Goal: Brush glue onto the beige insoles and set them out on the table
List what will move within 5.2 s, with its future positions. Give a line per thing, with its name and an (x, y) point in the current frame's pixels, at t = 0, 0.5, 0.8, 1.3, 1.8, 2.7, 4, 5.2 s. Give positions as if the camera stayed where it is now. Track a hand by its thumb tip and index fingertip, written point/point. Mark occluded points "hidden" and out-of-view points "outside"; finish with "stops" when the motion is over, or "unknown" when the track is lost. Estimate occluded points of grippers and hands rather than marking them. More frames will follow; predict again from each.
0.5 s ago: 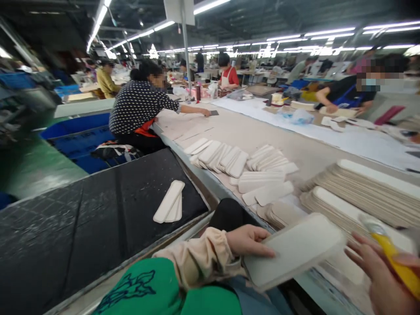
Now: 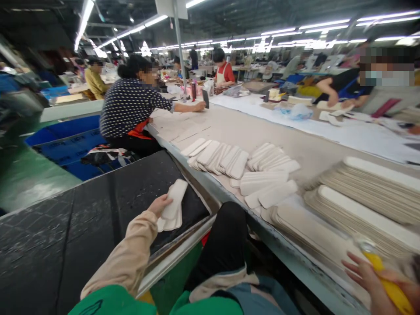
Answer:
yellow-handled glue brush: hidden (410, 291) (408, 271) (386, 260) (326, 228) (398, 271) (402, 280) (322, 226)
layered white and beige insole: (173, 199) (183, 198) (211, 196) stops
left hand: (179, 197)/(177, 197) (193, 190)/(189, 186) (278, 212)/(277, 194) (283, 224)/(291, 202) (286, 229)/(293, 200) stops

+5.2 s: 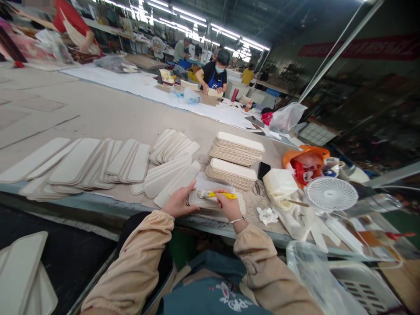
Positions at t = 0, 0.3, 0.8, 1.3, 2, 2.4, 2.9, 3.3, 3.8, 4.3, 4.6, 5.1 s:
yellow-handled glue brush: (217, 194) (254, 201) (233, 203) (241, 202) (277, 210) (284, 222) (290, 224) (306, 231) (266, 213) (257, 204) (253, 205) (250, 203)
white insole strip: (178, 183) (178, 183) (178, 183) (178, 183) (178, 183) (185, 179) (183, 176) (187, 182) (216, 208) (222, 199) (220, 199) (219, 199)
left hand: (197, 208)/(196, 181) (197, 208)/(196, 181) (197, 207)/(196, 182) (197, 207)/(196, 183) (192, 198)/(189, 181) (179, 194)/(178, 188) (175, 189)/(174, 183) (170, 186)/(164, 179) (194, 198)/(190, 194) (188, 187)/(188, 186) (189, 192)/(189, 189) (193, 199)/(192, 189)
right hand: (217, 195)/(215, 194) (251, 200)/(249, 199) (234, 202)/(230, 202) (241, 203)/(238, 202) (276, 208)/(273, 206) (279, 215)/(277, 214) (298, 226)/(293, 225) (312, 229)/(308, 229) (260, 215)/(263, 211) (242, 206)/(254, 205) (239, 204)/(252, 204) (236, 204)/(247, 203)

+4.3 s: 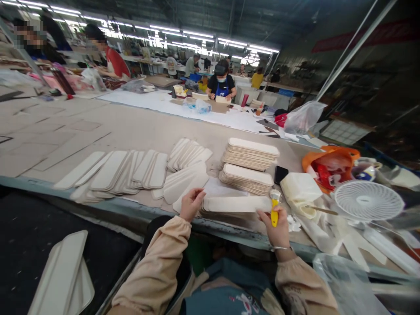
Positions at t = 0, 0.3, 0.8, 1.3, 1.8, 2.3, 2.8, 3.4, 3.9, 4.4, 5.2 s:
yellow-handled glue brush: (274, 210) (270, 210) (266, 209) (264, 209) (270, 211) (268, 211) (268, 212) (292, 206) (291, 208) (299, 213) (294, 209)
white insole strip: (237, 204) (235, 204) (233, 204) (233, 203) (232, 205) (232, 206) (233, 205) (252, 247) (263, 255) (271, 257) (269, 247)
beige insole base: (233, 206) (233, 206) (233, 206) (233, 206) (233, 206) (233, 210) (234, 208) (261, 254) (278, 269) (288, 272) (281, 258)
left hand: (203, 192)/(203, 191) (204, 196)/(203, 194) (208, 204)/(207, 195) (206, 203)/(207, 195) (206, 203)/(206, 196) (207, 201)/(206, 198) (210, 200)/(206, 198) (236, 258)/(242, 256) (253, 280)/(247, 265) (258, 282)/(251, 266) (262, 289)/(253, 274)
right hand: (258, 211)/(272, 211) (255, 210)/(269, 210) (251, 209)/(264, 209) (251, 209)/(262, 209) (259, 209)/(267, 210) (256, 211)/(264, 210) (257, 212)/(264, 211) (275, 204)/(288, 205) (272, 206)/(286, 207) (281, 210)/(293, 212) (279, 206)/(289, 208)

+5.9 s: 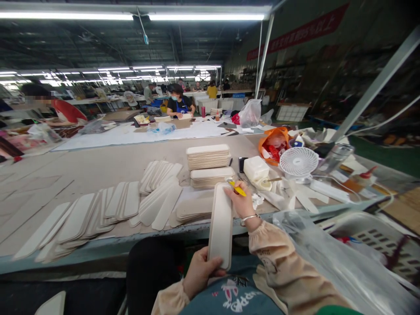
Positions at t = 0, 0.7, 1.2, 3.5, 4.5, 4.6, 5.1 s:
yellow-handled glue brush: (238, 188) (238, 190) (237, 196) (234, 192) (235, 203) (235, 203) (192, 206)
white insole strip: (221, 226) (218, 226) (218, 223) (20, 308) stops
beige insole base: (222, 227) (219, 228) (219, 224) (22, 309) stops
left hand: (224, 259)/(222, 253) (221, 259)/(222, 251) (220, 256)/(222, 252) (188, 222)/(179, 201) stops
right hand: (226, 189)/(235, 189) (226, 191)/(236, 188) (222, 203)/(235, 196) (217, 199)/(219, 192) (227, 206)/(230, 203) (228, 205)/(230, 202) (191, 202)/(192, 205)

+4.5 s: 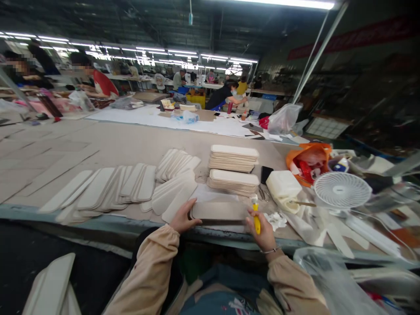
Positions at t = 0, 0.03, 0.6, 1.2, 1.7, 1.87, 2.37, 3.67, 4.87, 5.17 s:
yellow-handled glue brush: (257, 219) (257, 219) (209, 209) (248, 205) (211, 213) (205, 209) (254, 206) (212, 207) (210, 207) (245, 207)
right hand: (247, 220)/(251, 217) (248, 219)/(250, 216) (209, 205)/(209, 208) (246, 201)/(246, 207) (207, 211)/(206, 214) (208, 205)/(206, 210) (248, 203)/(247, 205) (213, 203)/(212, 210) (211, 202)/(209, 207) (242, 203)/(242, 210)

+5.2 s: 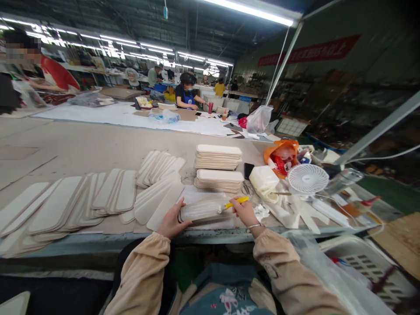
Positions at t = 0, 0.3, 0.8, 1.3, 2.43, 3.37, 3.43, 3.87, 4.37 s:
yellow-handled glue brush: (234, 204) (245, 198) (216, 216) (211, 210) (216, 202) (252, 212) (252, 213) (256, 217) (255, 216)
white insole strip: (165, 206) (165, 206) (165, 206) (165, 206) (165, 206) (165, 206) (165, 206) (171, 200) (176, 204)
left hand: (188, 221)/(184, 199) (188, 220)/(184, 198) (188, 220)/(184, 198) (188, 221)/(184, 199) (189, 222)/(185, 200) (167, 213)/(162, 208) (167, 214)/(162, 211) (164, 213)/(159, 209) (166, 207)/(165, 202)
right hand: (231, 200)/(231, 206) (242, 197)/(240, 197) (214, 213)/(212, 211) (209, 208)/(206, 211) (214, 199)/(211, 205) (249, 207)/(246, 208) (250, 208)/(247, 209) (251, 213)/(248, 213) (247, 217)/(249, 212)

